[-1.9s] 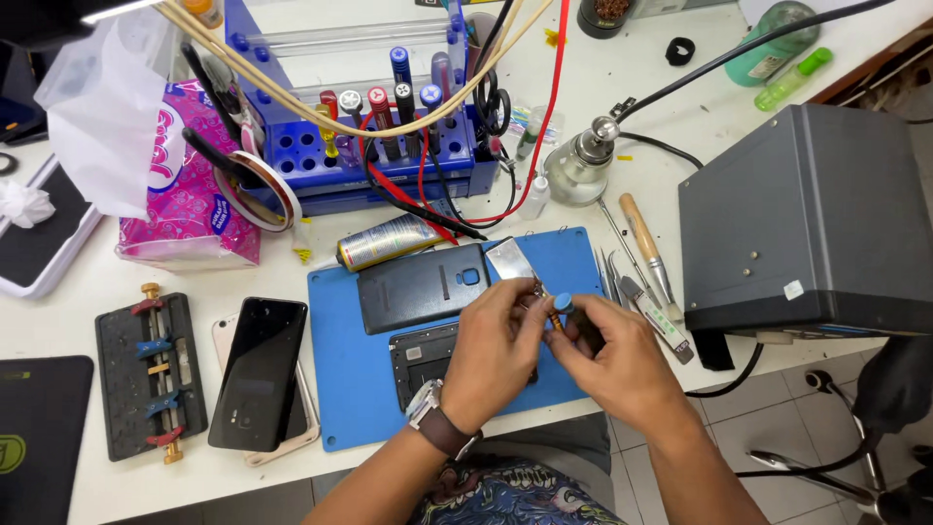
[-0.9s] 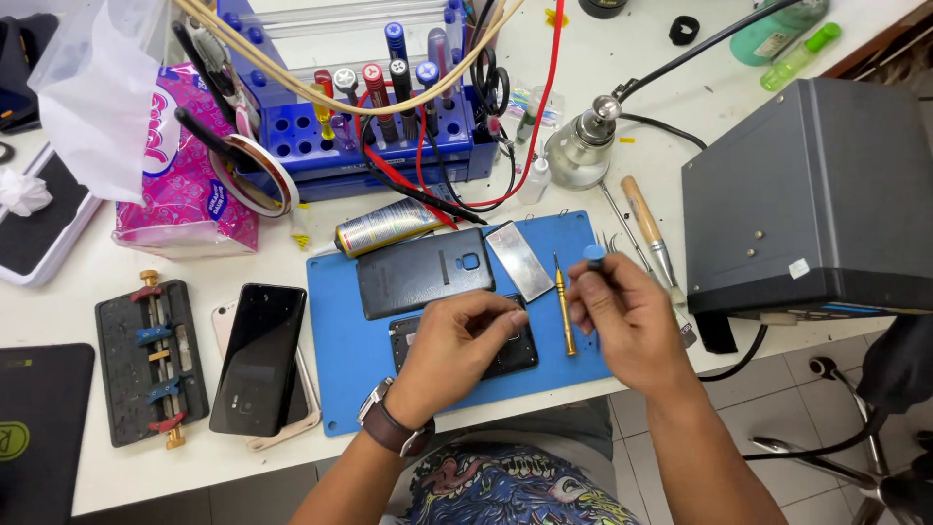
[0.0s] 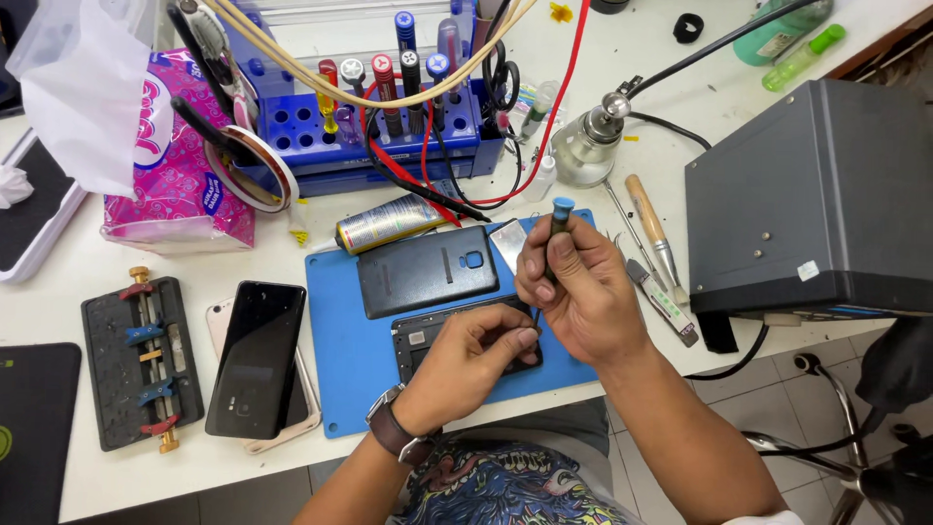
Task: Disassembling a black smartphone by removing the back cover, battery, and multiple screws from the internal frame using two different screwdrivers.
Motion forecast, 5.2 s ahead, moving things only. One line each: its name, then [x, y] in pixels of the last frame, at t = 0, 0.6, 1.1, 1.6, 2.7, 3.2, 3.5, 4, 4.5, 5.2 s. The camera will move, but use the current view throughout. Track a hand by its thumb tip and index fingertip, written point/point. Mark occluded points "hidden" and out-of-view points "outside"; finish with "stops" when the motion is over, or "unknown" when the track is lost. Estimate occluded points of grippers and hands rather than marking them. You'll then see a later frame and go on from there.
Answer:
dark screwdriver with blue cap: [553, 254] [559, 254] [553, 265] [544, 275] [534, 281] [524, 275] [532, 278] [530, 277] [538, 278] [544, 266]
left hand: [535, 329]/[543, 334] [502, 336]/[500, 313] [506, 327]/[503, 306] [544, 290]/[556, 275] [532, 295]/[531, 290] [535, 294]/[530, 291] [541, 290]/[539, 290] [527, 292]/[525, 294] [534, 293]/[531, 287] [505, 312]/[513, 286]
right hand: [557, 237]/[533, 241] [554, 250]/[549, 241] [520, 283]/[558, 238] [536, 288]/[539, 246] [541, 266]/[525, 244] [528, 270]/[521, 248] [527, 273]/[522, 245] [514, 273]/[514, 225] [521, 274]/[524, 223] [527, 274]/[523, 222]

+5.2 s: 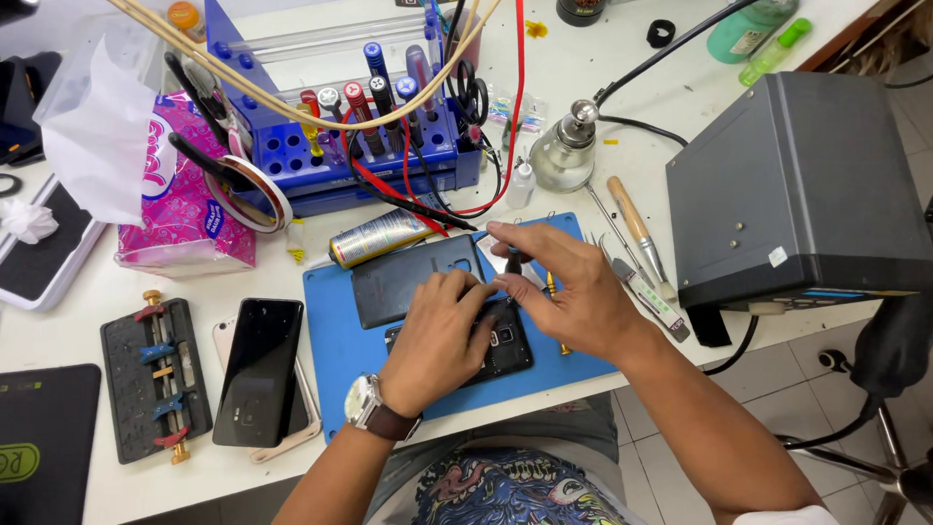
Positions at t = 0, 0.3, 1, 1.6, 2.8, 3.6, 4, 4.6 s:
dark screwdriver with blue cap: [513, 268] [530, 266] [542, 269] [502, 305] [499, 300] stops
left hand: [490, 317]/[496, 292] [500, 315]/[501, 298] [489, 326]/[489, 304] [494, 343]/[492, 309] [517, 317]/[503, 319] [520, 317]/[511, 313] [515, 318]/[510, 323] [514, 317]/[508, 308]
right hand: [498, 277]/[489, 228] [525, 262]/[525, 212] [536, 270]/[544, 221] [497, 308]/[491, 280] [493, 302]/[485, 266] [484, 302]/[476, 255] [484, 299]/[474, 267] [485, 301]/[475, 266]

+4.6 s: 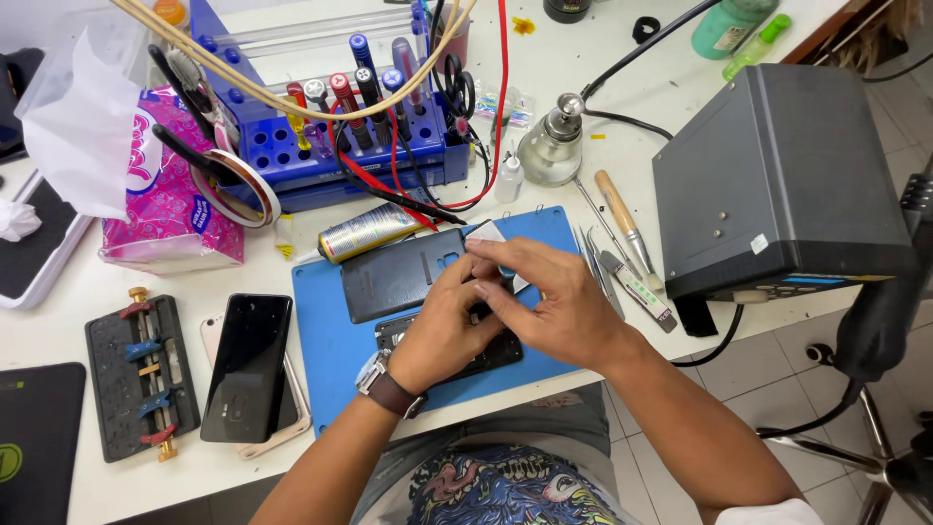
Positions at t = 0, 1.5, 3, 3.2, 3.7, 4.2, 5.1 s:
dark screwdriver with blue cap: [487, 289] [547, 269] [525, 336] [520, 343] [513, 338] hidden hidden
left hand: [505, 306]/[500, 298] [505, 312]/[507, 311] [480, 372]/[466, 325] [480, 375]/[466, 326] [479, 376]/[467, 328] [480, 378]/[467, 329] [437, 340]/[449, 322]
right hand: [476, 287]/[465, 251] [549, 253]/[557, 205] [513, 351]/[497, 309] [521, 333]/[523, 323] [521, 338]/[532, 336] [525, 345]/[529, 342] [520, 355]/[537, 334]

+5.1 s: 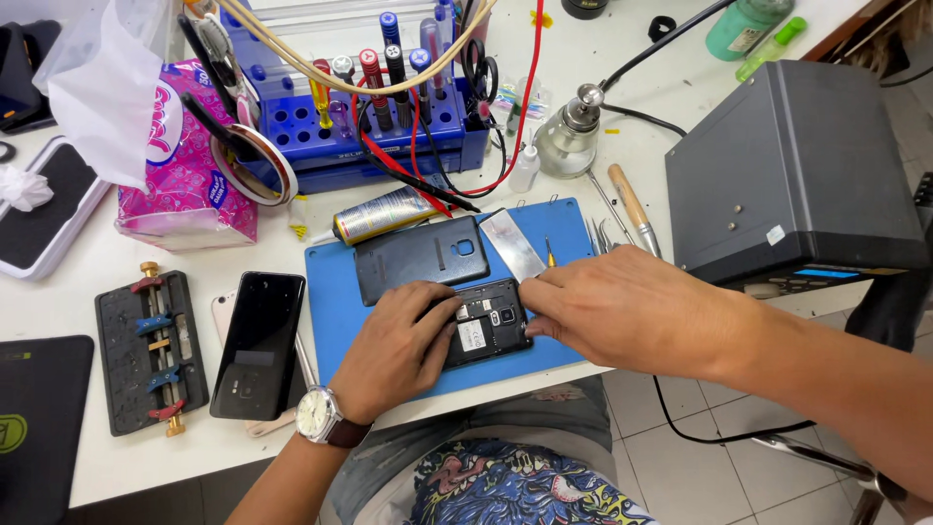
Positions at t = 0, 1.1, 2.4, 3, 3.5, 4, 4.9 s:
dark screwdriver with blue cap: hidden hidden [542, 295] [540, 302] [543, 285] [568, 261] [565, 290]
left hand: [449, 322]/[461, 305] [534, 353]/[537, 310] [483, 351]/[479, 307] [481, 362]/[472, 305] [482, 358]/[472, 305] [510, 322]/[500, 326] [497, 355]/[489, 306]
right hand: [535, 336]/[551, 317] [547, 336]/[530, 327] [540, 308]/[536, 260] [533, 321]/[531, 279] [546, 299]/[550, 251] [568, 276]/[592, 216] [564, 302]/[574, 259]

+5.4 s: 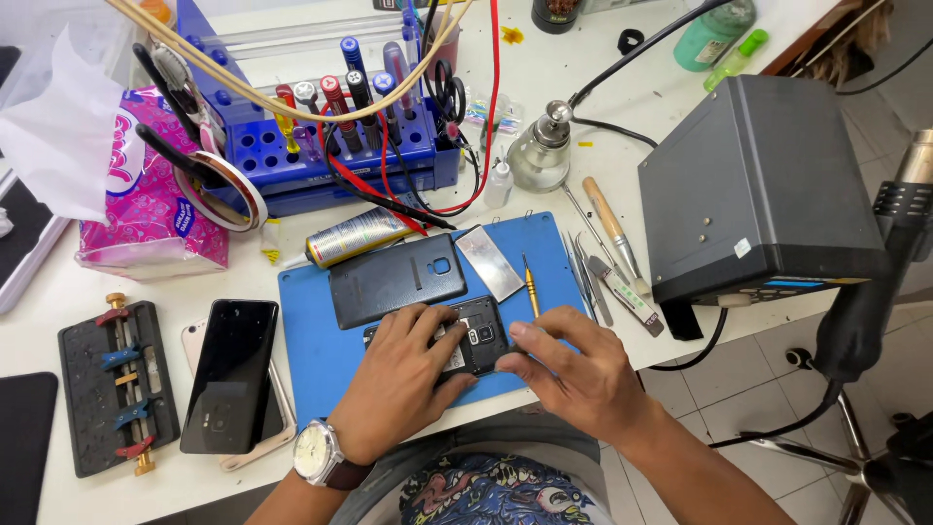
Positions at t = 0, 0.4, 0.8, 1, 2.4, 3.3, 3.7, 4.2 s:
left hand: [474, 378]/[461, 329] [475, 378]/[461, 332] [474, 380]/[460, 335] [474, 381]/[460, 337] [462, 384]/[456, 328] [457, 387]/[450, 329] [457, 382]/[452, 322] [454, 381]/[449, 314]
right hand: [500, 364]/[513, 330] [510, 373]/[515, 343] [520, 369]/[522, 337] [517, 376]/[519, 334] [524, 347]/[515, 318] [515, 354]/[511, 320] [519, 341]/[508, 317] [505, 357]/[506, 318]

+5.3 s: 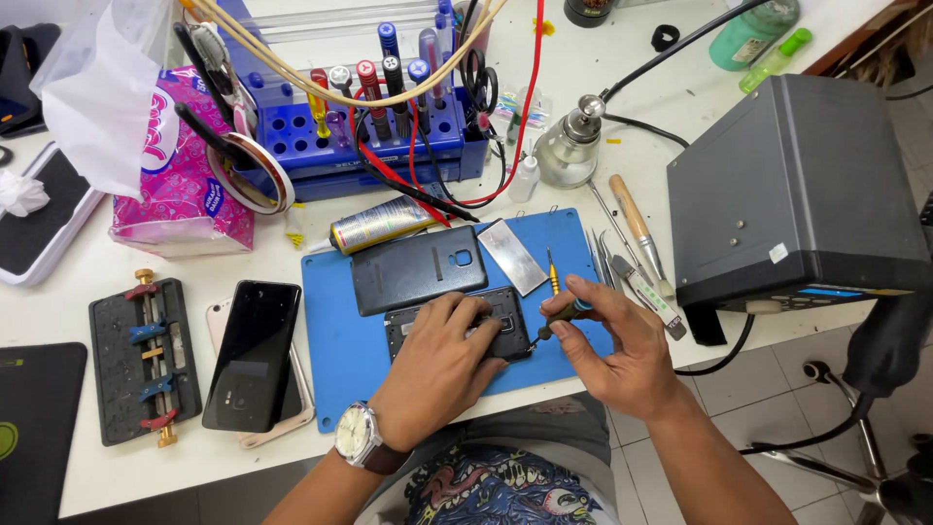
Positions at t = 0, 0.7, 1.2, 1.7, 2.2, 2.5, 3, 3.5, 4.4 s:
dark screwdriver with blue cap: [560, 316] [559, 321] [552, 331] [547, 327] [548, 326] [551, 324] [570, 315] [600, 300] [588, 291]
left hand: [505, 361]/[496, 326] [503, 364]/[494, 324] [504, 363]/[496, 323] [501, 365]/[496, 324] [504, 365]/[497, 325] [504, 365]/[497, 325] [521, 353]/[506, 340] [506, 352]/[513, 358] [528, 329]/[513, 342]
right hand: [560, 327]/[571, 280] [541, 333]/[555, 299] [536, 344]/[549, 308] [532, 353]/[540, 306] [550, 339]/[546, 291] [544, 337]/[549, 292] [567, 327]/[579, 274] [598, 311]/[632, 257] [590, 296]/[622, 242]

